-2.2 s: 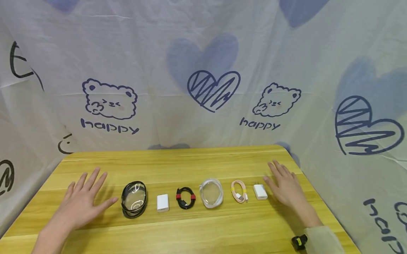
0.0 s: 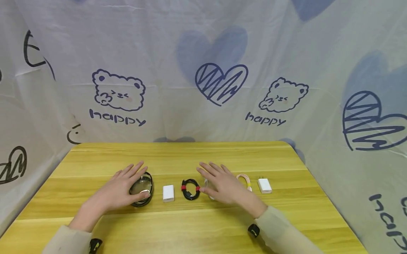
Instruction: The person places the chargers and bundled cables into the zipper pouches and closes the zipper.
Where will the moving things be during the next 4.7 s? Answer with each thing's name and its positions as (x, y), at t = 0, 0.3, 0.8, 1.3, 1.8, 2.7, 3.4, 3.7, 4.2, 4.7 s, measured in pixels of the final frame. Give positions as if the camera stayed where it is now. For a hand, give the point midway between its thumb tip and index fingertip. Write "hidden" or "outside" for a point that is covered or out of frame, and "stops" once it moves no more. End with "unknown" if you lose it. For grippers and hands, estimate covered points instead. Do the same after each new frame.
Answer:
black coiled cable with red ties: (190, 189) (190, 189) (190, 189) (190, 189) (189, 190) (183, 184) (170, 179) (165, 179) (160, 181) (155, 183)
right hand: (198, 175) (191, 181) (188, 186) (187, 187) (187, 187) (180, 181) (167, 176) (163, 177) (158, 178) (153, 181)

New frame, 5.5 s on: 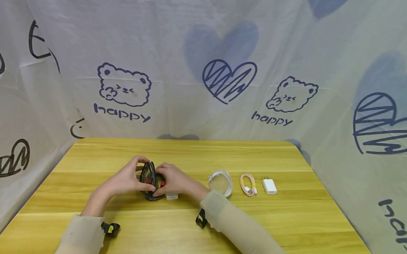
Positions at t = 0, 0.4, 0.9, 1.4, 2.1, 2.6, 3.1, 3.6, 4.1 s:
right hand: (154, 181) (154, 181) (154, 181) (153, 182) (157, 179) (155, 181) (155, 181) (160, 173) (169, 179)

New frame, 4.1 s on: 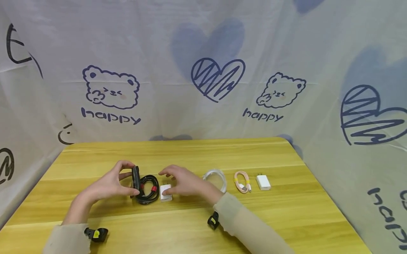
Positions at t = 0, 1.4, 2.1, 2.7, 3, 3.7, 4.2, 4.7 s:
white charger: (165, 193) (165, 192) (157, 184) (148, 186) stops
left hand: (138, 174) (138, 174) (138, 175) (138, 175) (138, 175) (138, 175) (143, 175) (152, 177)
right hand: (162, 181) (163, 189) (155, 182) (147, 183) (146, 184) (145, 185) (152, 177) (155, 173)

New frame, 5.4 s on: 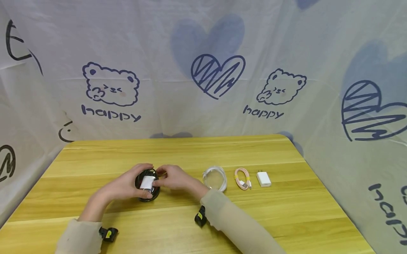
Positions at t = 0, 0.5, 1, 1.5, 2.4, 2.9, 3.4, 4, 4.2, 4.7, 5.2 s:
black-rimmed clear zipper pouch: (148, 185) (147, 184) (149, 185) (151, 186) (158, 190) (160, 192) stops
black coiled cable with red ties: (149, 189) (147, 188) (149, 188) (151, 189) (160, 194) (161, 195) stops
white charger: (148, 183) (148, 182) (149, 182) (152, 184) (158, 189) (159, 190) stops
left hand: (155, 177) (145, 173) (146, 178) (151, 177) (157, 184) (159, 185) stops
right hand: (155, 175) (157, 176) (158, 175) (160, 171) (167, 178) (170, 176) (167, 173) (167, 177) stops

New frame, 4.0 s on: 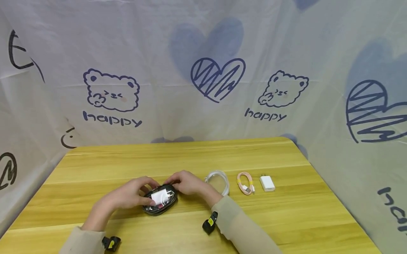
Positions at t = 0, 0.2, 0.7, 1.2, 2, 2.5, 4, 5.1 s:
right hand: (168, 182) (168, 183) (169, 182) (170, 183) (170, 182) (172, 183) (177, 185) (178, 186)

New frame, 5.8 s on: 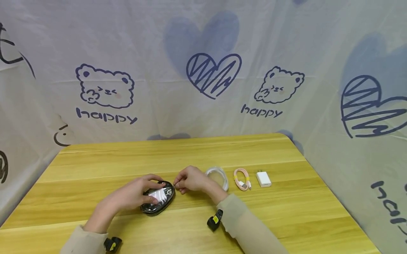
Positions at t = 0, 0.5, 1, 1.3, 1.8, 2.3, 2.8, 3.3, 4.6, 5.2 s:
black-rimmed clear zipper pouch: (158, 198) (159, 200) (160, 200) (161, 200) (160, 200) (161, 201) (162, 201) (162, 200) (165, 200) (166, 200)
black coiled cable with red ties: (158, 201) (160, 203) (161, 202) (162, 202) (161, 202) (162, 203) (163, 203) (164, 203) (167, 202) (167, 202)
white charger: (158, 196) (161, 197) (162, 198) (162, 198) (162, 197) (163, 198) stops

